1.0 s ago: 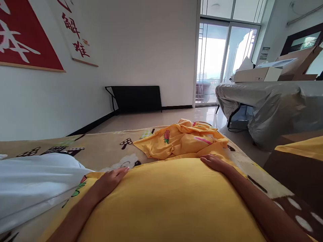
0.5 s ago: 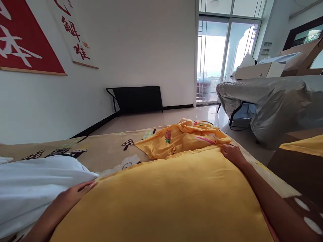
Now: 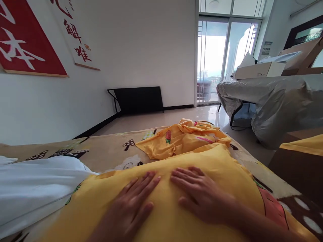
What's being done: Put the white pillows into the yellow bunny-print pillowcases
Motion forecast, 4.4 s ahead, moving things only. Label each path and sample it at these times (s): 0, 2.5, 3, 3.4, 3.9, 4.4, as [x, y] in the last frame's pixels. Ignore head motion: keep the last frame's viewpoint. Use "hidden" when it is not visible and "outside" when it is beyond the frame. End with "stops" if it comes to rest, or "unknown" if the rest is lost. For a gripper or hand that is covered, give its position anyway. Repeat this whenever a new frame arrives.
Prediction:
pillow in yellow bunny-print pillowcase: [167, 198] hidden hidden outside hidden hidden

